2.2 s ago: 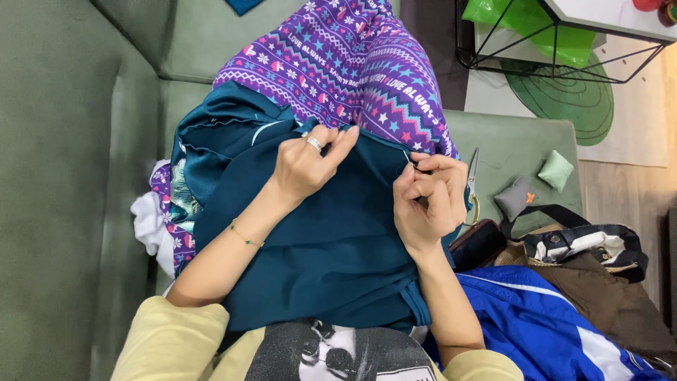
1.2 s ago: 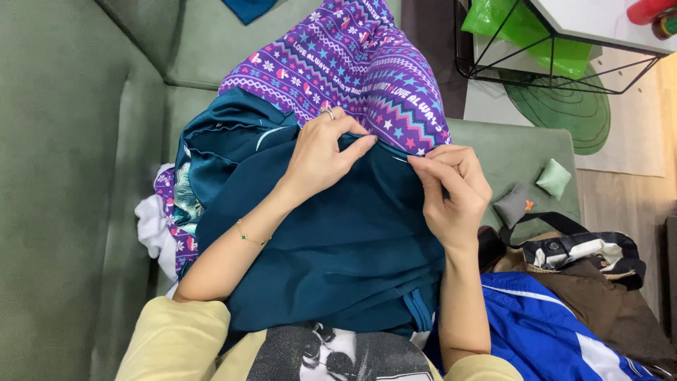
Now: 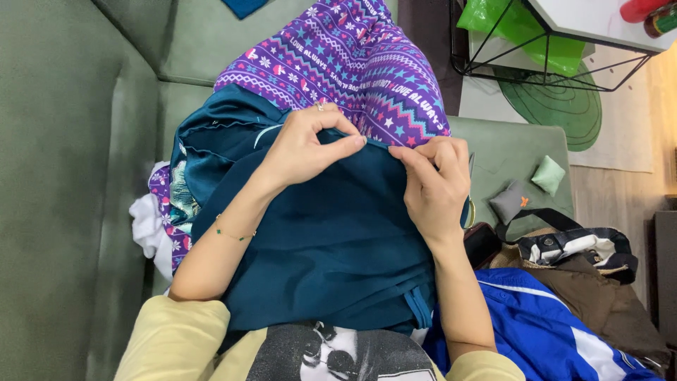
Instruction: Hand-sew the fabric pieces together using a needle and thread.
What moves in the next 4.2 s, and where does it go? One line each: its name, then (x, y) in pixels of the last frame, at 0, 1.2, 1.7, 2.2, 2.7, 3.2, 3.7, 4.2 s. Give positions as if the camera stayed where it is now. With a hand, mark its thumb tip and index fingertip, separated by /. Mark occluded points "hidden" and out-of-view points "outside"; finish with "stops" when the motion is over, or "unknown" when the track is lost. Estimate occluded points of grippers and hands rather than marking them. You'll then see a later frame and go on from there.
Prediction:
dark teal fabric garment: (320, 222) (328, 240) (335, 245) (331, 238) (331, 228) (332, 228) (331, 229) (334, 233)
sewing needle with thread: (385, 147) (403, 176) (413, 188) (404, 177) (427, 163) (430, 163) (430, 159) (424, 167)
left hand: (362, 142)/(361, 140) (391, 183)/(399, 178) (395, 192)/(402, 191) (366, 172)/(384, 158) (378, 157)/(390, 136) (382, 146)/(393, 144) (380, 136)/(398, 138) (408, 140)/(400, 132)
right hand: (413, 145)/(394, 148) (418, 173)/(424, 182) (425, 189)/(443, 201) (419, 178)/(435, 186) (441, 166)/(454, 178) (442, 167)/(453, 181) (444, 162)/(457, 176) (434, 173)/(451, 181)

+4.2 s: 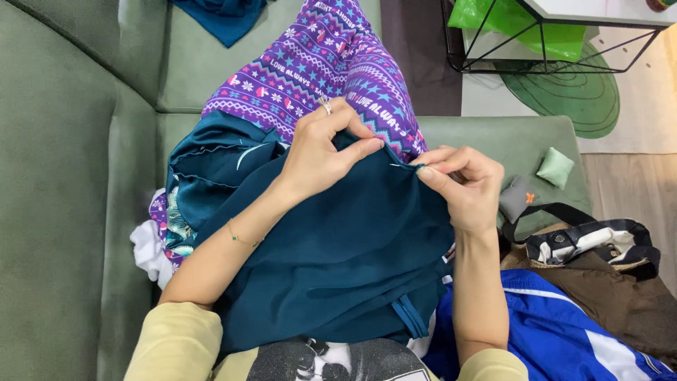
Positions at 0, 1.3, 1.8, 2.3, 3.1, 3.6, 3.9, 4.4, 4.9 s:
sewing needle with thread: (402, 165) (386, 189) (390, 196) (409, 163) (415, 156) (415, 154) (394, 163) (403, 159) (397, 191)
left hand: (380, 141)/(372, 134) (370, 193)/(373, 191) (372, 199)/(374, 198) (362, 167)/(362, 142) (357, 144)/(372, 140) (365, 148)/(370, 143) (383, 141)/(376, 131) (380, 166)/(379, 167) (369, 191)/(374, 192)
right hand: (413, 171)/(430, 177) (398, 193)/(411, 201) (406, 188)/(422, 201) (422, 164)/(436, 177) (429, 157)/(441, 171) (430, 158)/(442, 169) (412, 167)/(429, 176) (416, 166)/(429, 181) (417, 184)/(431, 198)

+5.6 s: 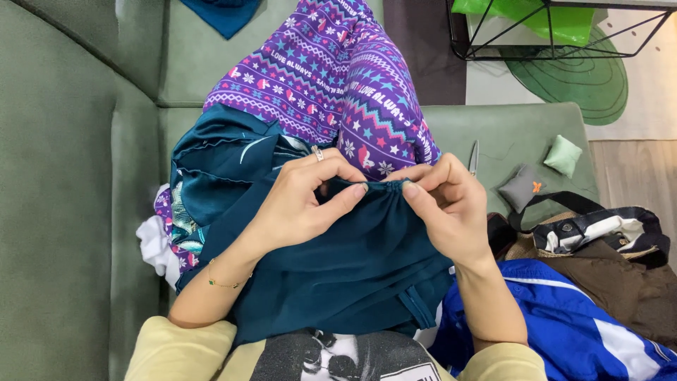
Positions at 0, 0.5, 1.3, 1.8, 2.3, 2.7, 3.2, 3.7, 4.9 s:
dark teal fabric garment: (317, 246) (317, 246) (307, 239) (303, 231) (301, 233) (300, 234) (320, 225) (310, 222) (303, 224)
sewing needle with thread: (384, 183) (372, 183) (393, 246) hidden hidden hidden hidden hidden (370, 158)
left hand: (362, 186)/(367, 185) (364, 182)/(370, 187) (336, 180)/(336, 174) (303, 168)/(313, 165) (319, 181)/(322, 173) (326, 187)/(325, 173) (303, 177)/(324, 170) (318, 151)/(328, 141) (324, 160)/(322, 142)
right hand: (407, 182)/(419, 194) (390, 186)/(379, 182) (447, 234)/(445, 233) (648, 347)/(618, 343) (634, 253)/(616, 266) (555, 193)/(565, 213) (542, 210)/(568, 216) (455, 149)/(464, 149) (382, 157)/(377, 154)

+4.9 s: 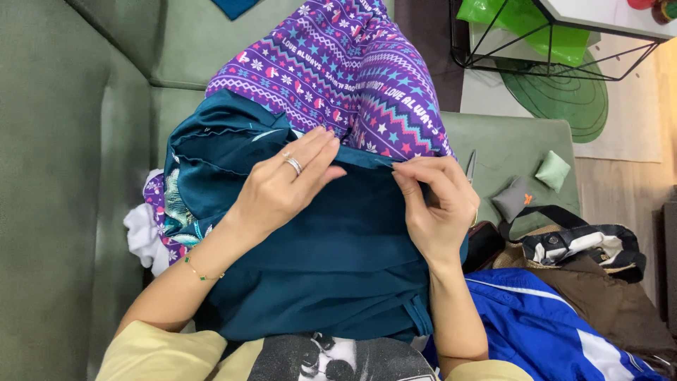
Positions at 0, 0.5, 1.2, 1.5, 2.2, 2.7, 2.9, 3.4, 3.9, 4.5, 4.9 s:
dark teal fabric garment: (315, 229) (316, 227) (314, 227) (313, 227) (314, 226) (315, 228) (315, 226) (318, 229) (321, 243) stops
sewing needle with thread: (389, 165) (355, 166) (401, 163) (409, 167) (398, 152) (387, 147) (385, 145) (376, 146) (393, 179) (398, 196) (414, 187)
left hand: (342, 163)/(343, 145) (329, 147)/(340, 138) (345, 124)/(362, 125) (364, 130)/(371, 129) (369, 125)/(367, 121) (363, 131)/(361, 130) (370, 132)/(367, 130) (370, 151)/(369, 147) (378, 186)/(383, 181) (377, 195)/(385, 198) (367, 187)/(384, 178)
right hand: (401, 165)/(398, 162) (366, 171)/(388, 175) (409, 164)/(401, 200) (416, 170)/(418, 204) (419, 155)/(404, 151) (412, 147)/(393, 149) (407, 144)/(391, 147) (394, 140)/(384, 141) (405, 174)/(413, 186) (410, 194)/(430, 208) (434, 188)/(449, 197)

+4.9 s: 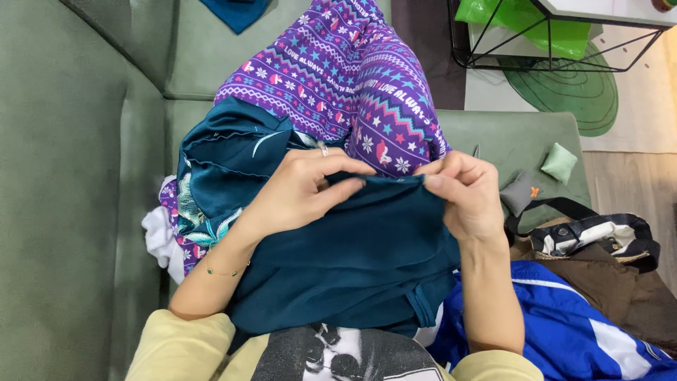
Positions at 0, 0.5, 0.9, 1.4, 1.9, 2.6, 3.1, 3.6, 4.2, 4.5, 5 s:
dark teal fabric garment: (322, 237) (321, 229) (320, 230) (318, 228) (317, 229) (319, 230) (321, 233) (327, 244) (330, 245) stops
sewing needle with thread: (408, 180) (418, 160) (418, 159) (420, 157) (419, 159) (423, 156) (424, 158) (410, 179) (403, 190) (399, 196) (391, 204)
left hand: (359, 178)/(374, 169) (371, 154)/(374, 130) (367, 144)/(374, 133) (362, 137)/(379, 134) (368, 137)/(383, 139) (381, 137)/(383, 136) (389, 133)/(389, 123) (403, 185)/(404, 182) (384, 184)/(380, 187) (393, 198)/(397, 199) (389, 203)/(392, 205)
right hand: (427, 180)/(443, 188) (431, 166)/(444, 178) (432, 163)/(446, 176) (432, 161)/(446, 176) (430, 163)/(442, 178) (435, 161)/(450, 174) (431, 167)/(443, 176) (413, 174)/(423, 189) (420, 192)/(436, 205) (405, 196)/(415, 207) (405, 203)/(415, 202)

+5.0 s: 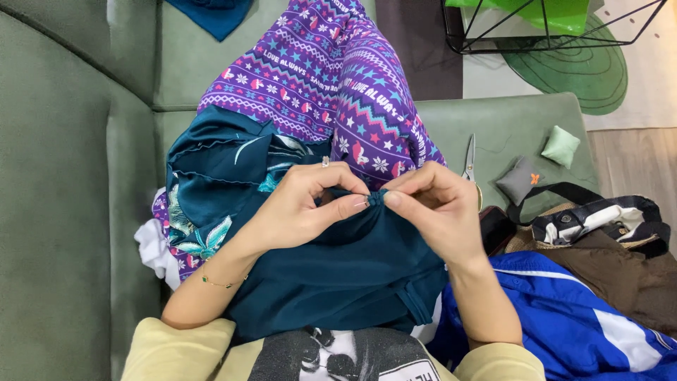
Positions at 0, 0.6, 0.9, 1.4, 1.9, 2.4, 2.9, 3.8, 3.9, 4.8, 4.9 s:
dark teal fabric garment: (315, 246) (316, 249) (316, 245) (312, 235) (311, 236) (320, 239) (310, 235) (302, 231) stops
sewing needle with thread: (371, 199) (374, 201) (382, 235) hidden hidden hidden hidden (365, 164) (363, 165) (363, 158) (371, 159)
left hand: (367, 198)/(371, 200) (371, 204)/(376, 204) (358, 202)/(357, 202) (313, 172)/(310, 182) (316, 175)/(309, 190) (367, 190)/(365, 190) (371, 159)/(355, 151) (327, 167)/(327, 152) (328, 171)/(325, 152) (317, 152)/(335, 151) (316, 153)/(332, 151)
right hand: (387, 196)/(398, 195) (373, 193)/(379, 186) (372, 241)/(382, 250) (487, 373)/(516, 359) (581, 314)/(556, 304) (492, 173)/(513, 185) (391, 155)/(395, 158) (378, 161)/(378, 159) (377, 162)/(375, 162) (370, 159)/(390, 176) (378, 159)/(394, 183)

